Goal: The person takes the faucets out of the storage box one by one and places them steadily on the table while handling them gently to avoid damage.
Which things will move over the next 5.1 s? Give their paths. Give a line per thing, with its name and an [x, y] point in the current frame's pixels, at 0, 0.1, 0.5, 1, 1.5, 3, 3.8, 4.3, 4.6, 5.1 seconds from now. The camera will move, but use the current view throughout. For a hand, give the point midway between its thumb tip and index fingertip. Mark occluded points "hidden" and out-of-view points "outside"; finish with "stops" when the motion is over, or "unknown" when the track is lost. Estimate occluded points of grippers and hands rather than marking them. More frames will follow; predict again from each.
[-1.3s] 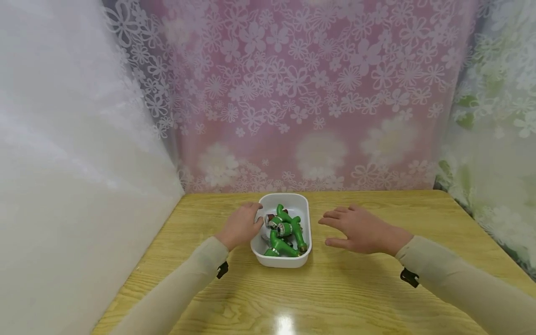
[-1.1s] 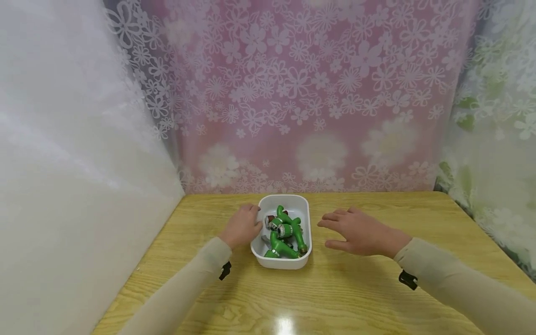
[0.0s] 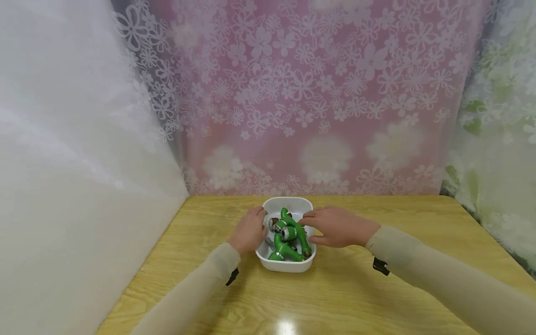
green faucet: [299, 234] [299, 234] [299, 234] [297, 235] [296, 236] [313, 222] [336, 229] stops
right hand: [309, 232] [306, 231] [296, 229] [289, 234] [289, 237] [304, 220] [325, 227] [326, 231] [323, 230] [335, 227]

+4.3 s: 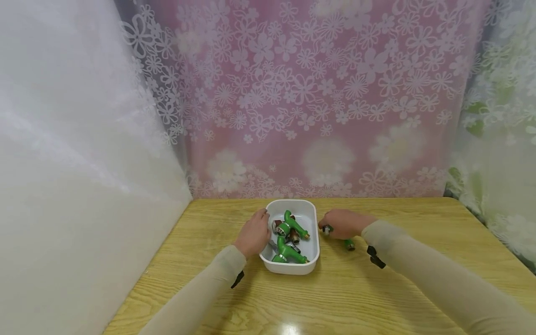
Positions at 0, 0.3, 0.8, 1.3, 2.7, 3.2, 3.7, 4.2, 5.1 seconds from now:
right hand: [328, 233] [326, 232] [337, 229] [335, 231] [332, 228] [330, 222] [323, 212] [305, 206] [285, 218]

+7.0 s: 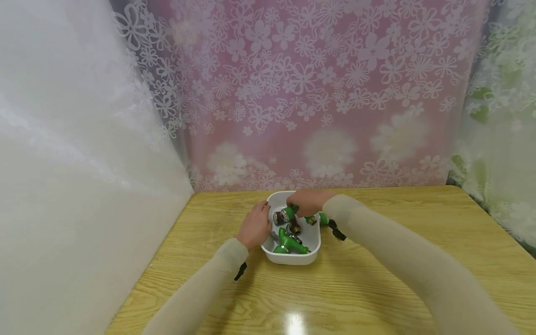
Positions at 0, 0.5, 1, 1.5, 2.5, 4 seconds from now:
green faucet: [297, 212] [308, 208] [326, 205] [340, 210] [355, 218] [354, 219]
right hand: [298, 213] [308, 209] [329, 207] [343, 211] [355, 216] [354, 219]

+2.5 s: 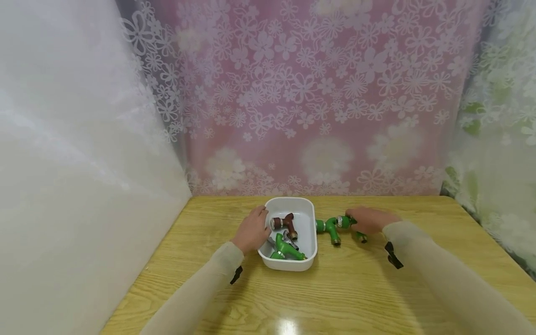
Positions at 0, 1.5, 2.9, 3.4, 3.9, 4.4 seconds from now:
right hand: [352, 223] [350, 225] [327, 212] [309, 209] [295, 211] [291, 215]

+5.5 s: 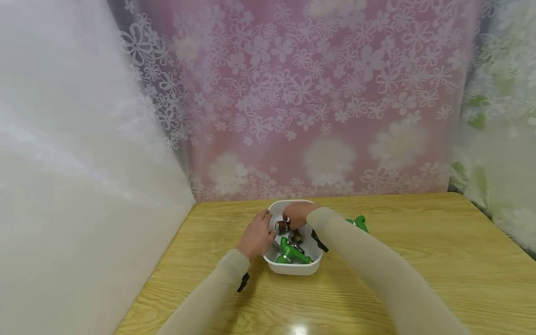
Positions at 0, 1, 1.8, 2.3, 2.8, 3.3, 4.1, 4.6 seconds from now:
brown faucet: [290, 227] [288, 228] [292, 219] [299, 216] [312, 217] [327, 221] [355, 223] [370, 224]
right hand: [293, 224] [295, 227] [297, 219] [304, 216] [316, 218] [333, 221] [359, 223] [372, 224]

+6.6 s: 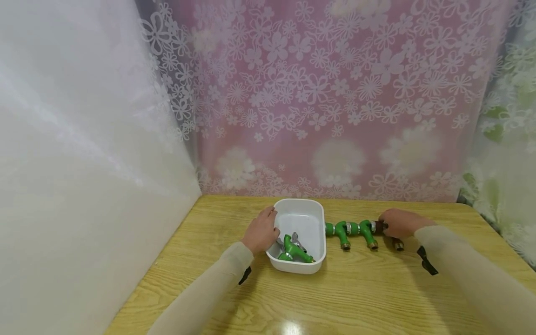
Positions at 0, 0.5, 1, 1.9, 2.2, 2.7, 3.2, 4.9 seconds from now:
green faucet: [293, 249] [293, 249] [293, 249] [293, 249] [293, 249] [292, 252] [293, 253] [342, 216]
right hand: [387, 228] [367, 223] [337, 224] [297, 241] [294, 245] [293, 253] [294, 256] [342, 218]

